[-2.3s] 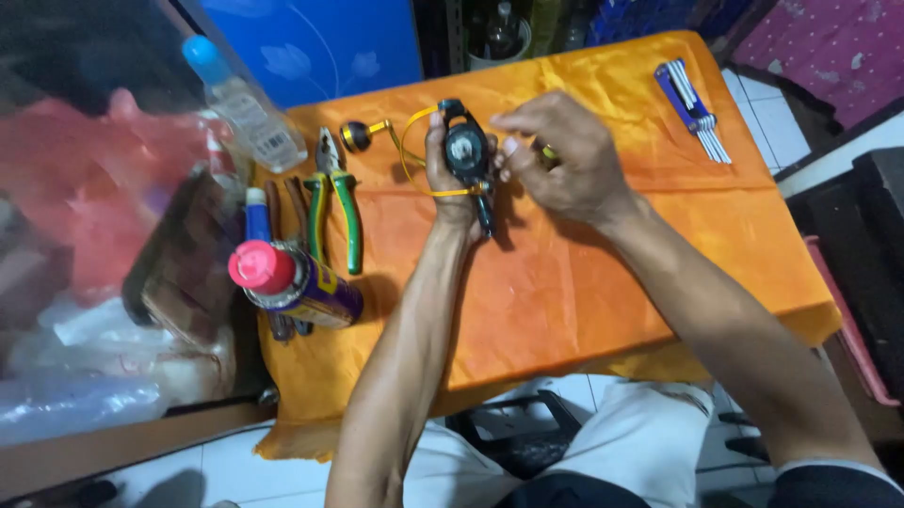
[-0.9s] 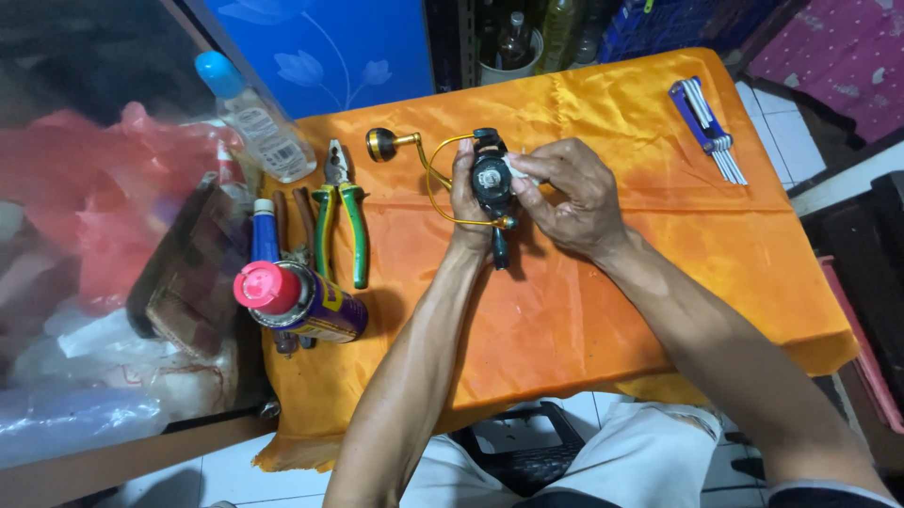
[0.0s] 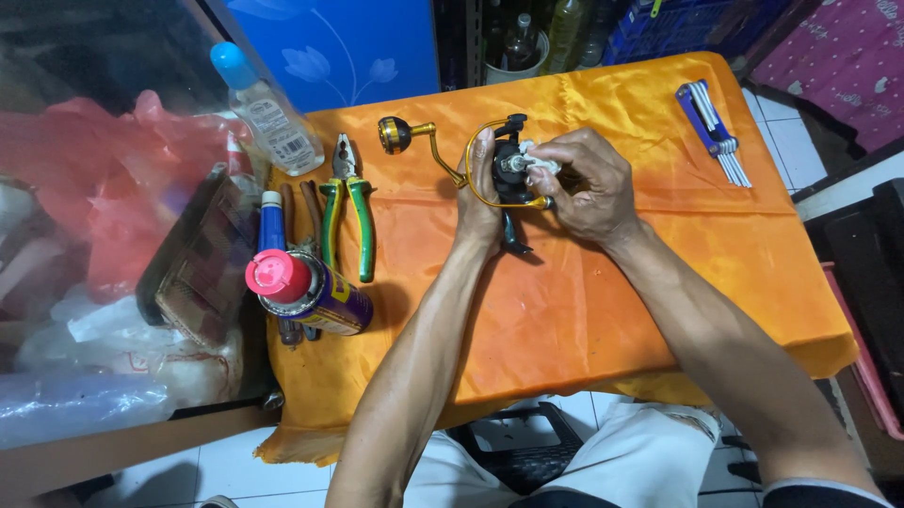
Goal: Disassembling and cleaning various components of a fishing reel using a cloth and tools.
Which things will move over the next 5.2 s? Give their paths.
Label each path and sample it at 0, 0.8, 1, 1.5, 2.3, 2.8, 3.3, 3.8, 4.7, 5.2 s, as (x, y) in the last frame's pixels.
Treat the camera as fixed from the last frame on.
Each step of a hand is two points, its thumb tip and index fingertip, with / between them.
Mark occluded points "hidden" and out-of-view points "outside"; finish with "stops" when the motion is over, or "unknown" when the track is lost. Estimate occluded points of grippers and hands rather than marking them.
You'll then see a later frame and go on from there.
black and gold fishing reel body: (510, 169) (502, 170) (500, 171) (497, 173) (505, 191) (512, 199) (483, 178) (491, 167) (489, 141) (476, 139)
small white cleaning cloth: (537, 164) (528, 166) (528, 175) (532, 169) (533, 163) (545, 180) (524, 202) (522, 196) (509, 200) (508, 189)
left hand: (484, 133)/(502, 134) (488, 138)/(498, 124) (478, 137)/(492, 128) (479, 127)/(515, 144) (491, 147)/(512, 147) (504, 157)/(514, 162) (452, 139)/(483, 153) (460, 131)/(509, 152) (444, 139)/(518, 153) (438, 135)/(493, 149)
right hand: (531, 168)/(530, 150) (534, 177)/(521, 166) (533, 187)/(520, 179) (536, 179)/(523, 155) (540, 180)/(532, 161) (541, 178)/(534, 175) (520, 197)/(508, 193) (529, 190)/(508, 183) (521, 199)/(510, 197) (506, 208)/(503, 184)

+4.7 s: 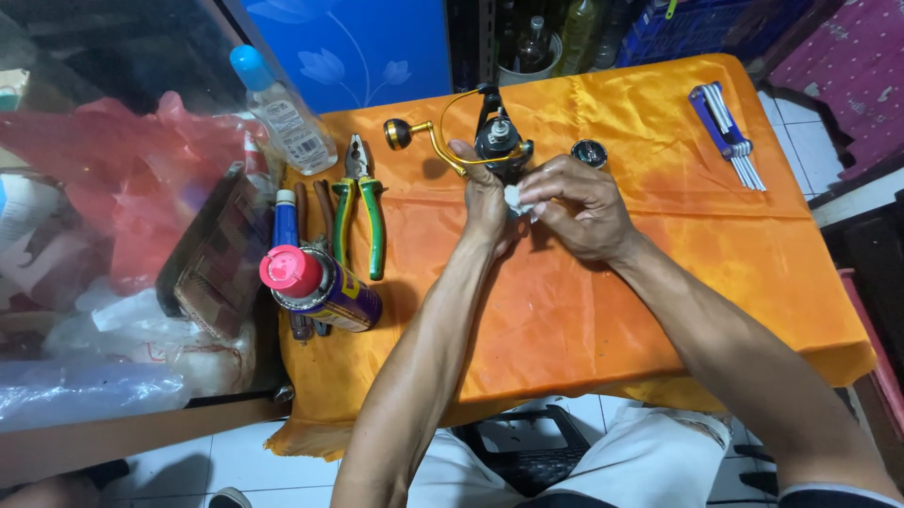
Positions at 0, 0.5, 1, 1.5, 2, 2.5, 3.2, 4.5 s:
black and gold fishing reel body: (499, 141) (486, 140) (508, 145) (478, 142) (476, 142) (496, 142) (522, 166) (532, 142)
reel spool with yellow-green line: (588, 155) (588, 155) (588, 155) (588, 155) (598, 164) (615, 135) (615, 143) (547, 179)
small white cleaning cloth: (518, 200) (517, 189) (563, 148) (589, 149) (615, 150) (627, 121) (620, 134) (584, 189)
left hand: (454, 139)/(528, 153) (449, 135)/(503, 149) (429, 143)/(516, 141) (438, 134)/(487, 137) (451, 124)/(470, 139) (479, 141)/(478, 139) (501, 157)/(497, 155) (559, 194)/(542, 158)
right hand: (530, 200)/(519, 197) (515, 208)/(512, 184) (576, 150)/(575, 142) (617, 123)/(597, 110) (577, 178)/(578, 142) (611, 131)/(590, 109) (597, 135)/(588, 117) (579, 180)/(544, 171)

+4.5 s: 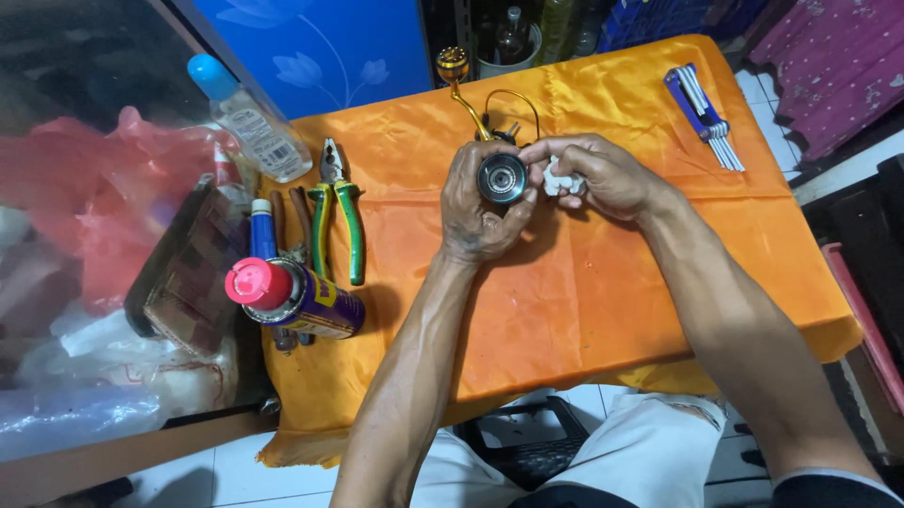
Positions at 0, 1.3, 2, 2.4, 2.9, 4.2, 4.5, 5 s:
black and gold fishing reel body: (503, 137) (503, 162) (496, 152) stops
reel spool with yellow-green line: (501, 178) (410, 153) (411, 152) (407, 154) (407, 149) (435, 158) (436, 158) (443, 155)
small white cleaning cloth: (562, 181) (596, 153) (527, 211) (523, 182) (521, 173) (564, 180) (572, 176) (563, 197)
round black drag knob cap: hidden (528, 210) (505, 190) (491, 178) (490, 177) hidden hidden hidden
left hand: (534, 188)/(515, 152) (379, 149)/(428, 133) (385, 145)/(432, 139) (381, 146)/(430, 140) (379, 147)/(431, 132) (404, 134)/(466, 136) (407, 134)/(470, 142) (409, 135)/(475, 140)
right hand: (556, 172)/(521, 165) (565, 165)/(578, 158) (516, 224)/(507, 204) (530, 176)/(497, 172) (526, 164)/(493, 148) (540, 153)/(539, 185) (552, 143)/(546, 181) (514, 194)/(546, 210)

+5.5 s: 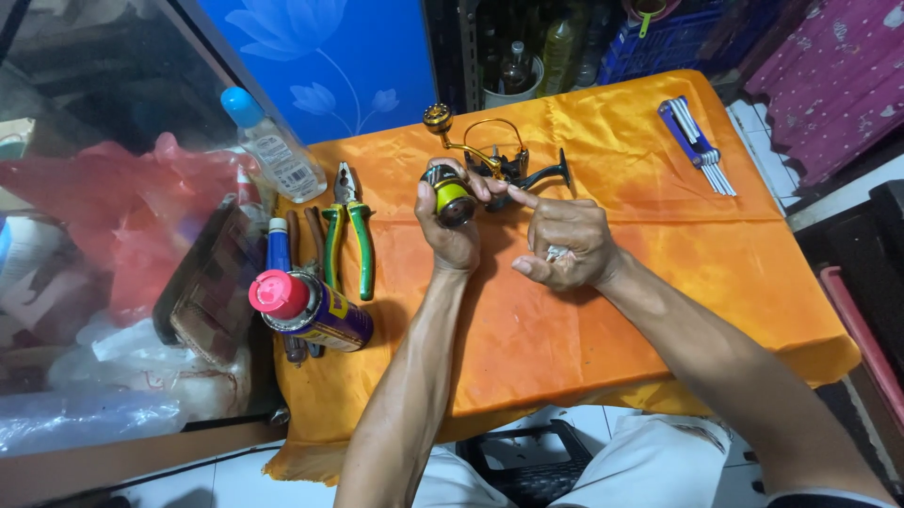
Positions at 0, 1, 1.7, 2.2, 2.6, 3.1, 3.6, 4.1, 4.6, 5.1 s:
black and gold fishing reel body: (503, 169) (503, 169) (503, 169) (503, 169) (503, 169) (503, 169) (503, 169) (493, 180) (532, 172) (570, 156)
reel spool with yellow-green line: (449, 196) (475, 191) (449, 185) (437, 182) (444, 181) (446, 183) (430, 182) (425, 180) (422, 182) (403, 181)
small white cleaning cloth: (557, 254) (558, 213) (588, 156) (546, 207) (516, 243) (516, 238) (516, 242) (577, 174) (603, 150) (676, 119)
left hand: (416, 185)/(461, 174) (452, 178)/(478, 175) (415, 168)/(468, 164) (404, 171)/(469, 159) (408, 169)/(469, 164) (412, 167)/(473, 167) (397, 172)/(456, 166) (391, 170)/(449, 162) (388, 170)/(447, 161) (371, 176)/(424, 168)
right hand: (510, 259)/(545, 265) (514, 201)/(543, 215) (573, 151)/(576, 135) (492, 232)/(512, 244) (494, 258)/(501, 244) (490, 260)/(505, 242) (510, 225)/(486, 226) (527, 182)/(541, 141) (571, 142)/(563, 135) (658, 100)/(652, 100)

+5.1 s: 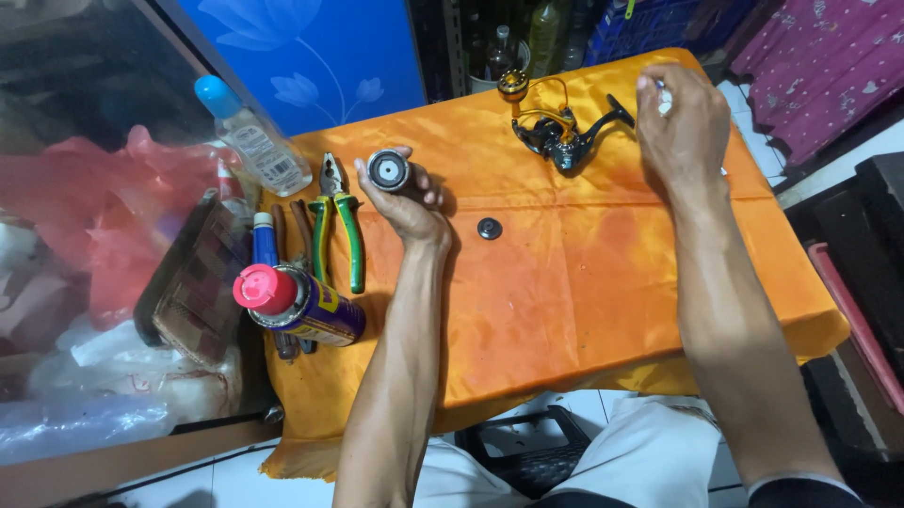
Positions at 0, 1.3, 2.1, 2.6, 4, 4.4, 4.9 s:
reel spool with yellow-green line: (390, 171) (392, 166) (331, 181) (485, 185) (465, 171) (470, 174) (475, 176)
small white cleaning cloth: (664, 99) (530, 207) (529, 205) (549, 167) (530, 213) (537, 201) (535, 200)
left hand: (356, 167)/(411, 157) (356, 161)/(408, 147) (315, 194)/(332, 167) (462, 158)/(513, 174) (439, 153)/(485, 163) (447, 157)/(481, 156) (452, 156)/(477, 149)
right hand: (645, 80)/(640, 80) (499, 222)/(480, 177) (494, 220)/(481, 185) (517, 153)/(503, 144) (501, 196)/(477, 186) (508, 180)/(481, 170) (509, 183)/(485, 173)

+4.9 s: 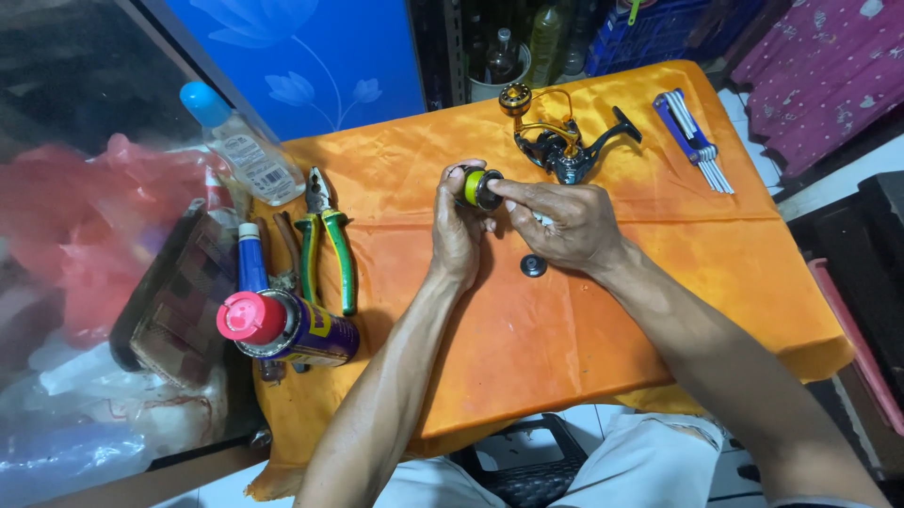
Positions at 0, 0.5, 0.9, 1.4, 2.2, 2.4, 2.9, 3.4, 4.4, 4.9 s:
reel spool with yellow-green line: (479, 189) (478, 186) (479, 194) (482, 198) (471, 180) (456, 179) (447, 189) (453, 191) (486, 204) (501, 188)
small white cleaning cloth: (542, 219) (542, 220) (542, 213) (543, 208) (560, 189) (559, 190) (534, 210) (546, 205) (536, 214) (549, 197)
left hand: (455, 169)/(481, 160) (455, 171)/(476, 160) (464, 176)/(481, 173) (471, 176)/(489, 177) (446, 160)/(483, 174) (425, 160)/(479, 173) (420, 163)/(472, 178) (427, 161)/(478, 175) (477, 167)/(502, 169) (452, 166)/(504, 179)
right hand: (516, 201)/(491, 189) (518, 201)/(491, 188) (507, 201)/(491, 195) (503, 206)/(502, 198) (525, 177)/(529, 177) (524, 181)/(530, 182) (513, 219)/(514, 214) (510, 205)/(503, 195) (495, 234)/(493, 174) (512, 189)/(509, 190)

